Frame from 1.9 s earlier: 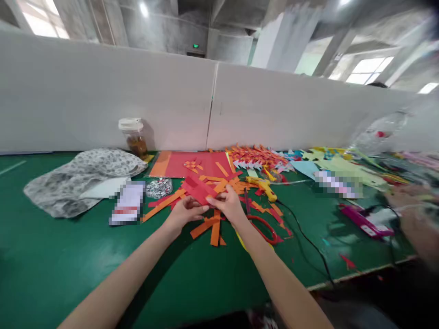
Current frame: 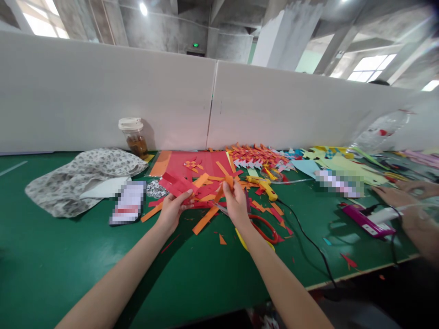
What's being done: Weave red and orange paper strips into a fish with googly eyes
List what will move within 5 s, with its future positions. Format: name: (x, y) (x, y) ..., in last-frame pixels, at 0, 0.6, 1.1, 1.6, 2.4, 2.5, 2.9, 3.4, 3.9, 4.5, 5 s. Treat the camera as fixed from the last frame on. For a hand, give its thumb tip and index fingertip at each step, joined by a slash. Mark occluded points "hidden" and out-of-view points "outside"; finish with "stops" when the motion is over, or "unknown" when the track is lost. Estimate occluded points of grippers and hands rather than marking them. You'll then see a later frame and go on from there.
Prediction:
red paper strips: (178, 186) (196, 196) (203, 205) (205, 202) (210, 202) (212, 198) (214, 197) (210, 203) (203, 196) (194, 188) (196, 192)
folded orange paper strips: (228, 181) (235, 184) (215, 201) (214, 203) (224, 195) (227, 193) (229, 191) (223, 194) (221, 199) (215, 204) (214, 204)
left hand: (194, 191)/(188, 192) (205, 209)/(201, 210) (206, 222)/(207, 221) (205, 222)/(205, 224) (214, 218)/(210, 221) (215, 215)/(210, 218) (210, 207)/(207, 206) (217, 225)/(212, 221) (212, 216)/(208, 211) (204, 206)/(203, 200) (196, 201)/(196, 198)
right hand: (225, 183)/(222, 185) (231, 185)/(235, 173) (205, 207)/(204, 203) (198, 210)/(206, 193) (208, 199)/(212, 183) (210, 195)/(217, 181) (212, 194)/(219, 181) (207, 198)/(212, 183) (208, 199)/(209, 198) (203, 206)/(202, 205) (202, 207)/(206, 208)

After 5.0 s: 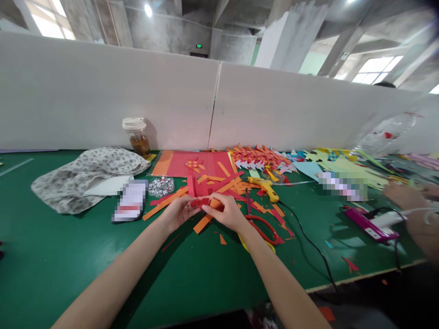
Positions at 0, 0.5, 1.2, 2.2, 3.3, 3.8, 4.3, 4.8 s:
red paper strips: (198, 192) (199, 199) (208, 202) (207, 214) (206, 194) (203, 191) (207, 192) (214, 194)
folded orange paper strips: (215, 204) (220, 195) (226, 185) (196, 198) (207, 210) (199, 202) (201, 204) (205, 206)
left hand: (197, 201)/(197, 198) (200, 200)/(201, 197) (210, 209)/(211, 207) (202, 220)/(206, 210) (208, 204)/(208, 203) (203, 196)/(201, 195) (205, 200)/(202, 199) (200, 193)/(197, 197)

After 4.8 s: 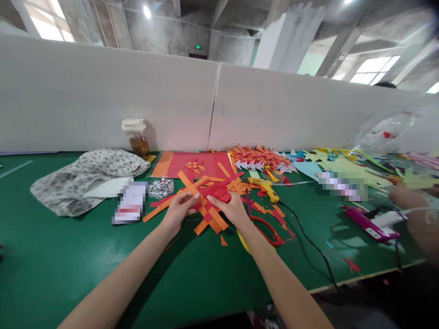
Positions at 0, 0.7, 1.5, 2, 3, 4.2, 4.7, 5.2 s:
folded orange paper strips: (206, 207) (209, 208) (211, 209) (209, 210) (197, 193) (203, 198) (206, 209) (206, 210)
left hand: (201, 195)/(197, 198) (210, 212)/(202, 199) (209, 206)/(205, 201) (202, 196)/(204, 195) (191, 200)/(200, 194) (202, 198)/(196, 196) (201, 198)/(196, 194) (206, 205)/(202, 197)
right hand: (210, 197)/(212, 198) (212, 196)/(216, 201) (214, 194)/(216, 197) (212, 196)/(213, 197) (203, 207)/(200, 201) (211, 194)/(212, 191) (216, 193)/(223, 186) (215, 194)/(220, 187)

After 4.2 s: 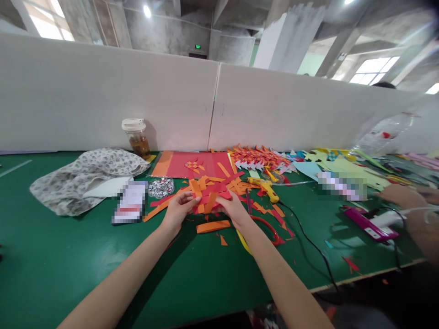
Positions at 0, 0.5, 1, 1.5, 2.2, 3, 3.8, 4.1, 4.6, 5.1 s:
red paper strips: (214, 196) (212, 197) (212, 198) (210, 197) (208, 200) (200, 201) (204, 196) stops
folded orange paper strips: (203, 197) (206, 209) (206, 209) (206, 209) (205, 210) (200, 198) (200, 201) stops
right hand: (211, 194)/(212, 191) (216, 192)/(223, 186) (215, 194)/(220, 187) (219, 191)/(217, 188) (214, 197)/(215, 183) (212, 216)/(203, 187) (215, 197)/(222, 204) (215, 198)/(221, 202) (218, 192)/(220, 194) (209, 197)/(214, 195)

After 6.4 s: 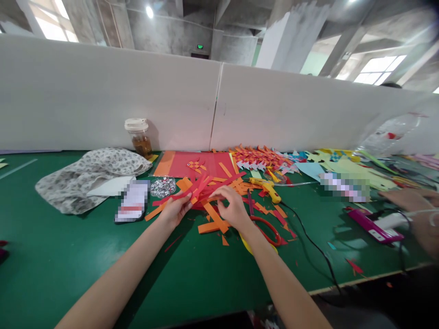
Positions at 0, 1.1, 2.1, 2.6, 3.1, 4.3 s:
red paper strips: (200, 195) (209, 195) (213, 195) (210, 195) (213, 195) (208, 192)
folded orange paper strips: (208, 209) (200, 189) (204, 188) (203, 187) (198, 192) (195, 197)
left hand: (191, 195)/(187, 191) (203, 196)/(200, 194) (201, 194)/(201, 192) (194, 191)/(197, 193) (205, 197)/(205, 196) (200, 194)/(197, 193)
right hand: (221, 202)/(211, 198) (212, 200)/(216, 202) (213, 198)/(214, 203) (209, 198)/(214, 203) (207, 203)/(213, 208) (210, 196)/(210, 195)

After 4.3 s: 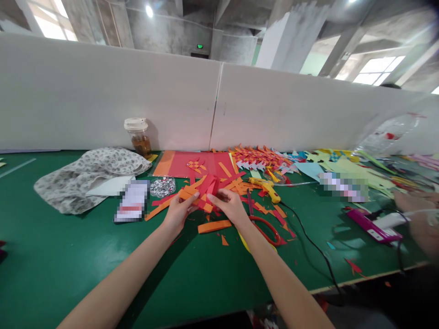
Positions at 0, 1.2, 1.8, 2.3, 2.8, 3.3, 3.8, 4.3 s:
red paper strips: (208, 192) (218, 194) (219, 195) (219, 196) (215, 202) (215, 206) (211, 197) (210, 192)
folded orange paper strips: (195, 196) (202, 200) (204, 199) (203, 199) (201, 201) (200, 201) (196, 196) (194, 194)
left hand: (200, 194)/(197, 193) (205, 197)/(200, 197) (205, 198)/(200, 203) (206, 200)/(203, 198) (207, 203)/(199, 201) (206, 203)/(197, 199) (201, 196)/(193, 195) (198, 193)/(189, 192)
right hand: (209, 196)/(209, 195) (215, 192)/(224, 180) (215, 193)/(224, 179) (213, 195)/(222, 179) (211, 198)/(218, 181) (210, 203)/(214, 184) (216, 195)/(223, 182) (224, 186)/(229, 181)

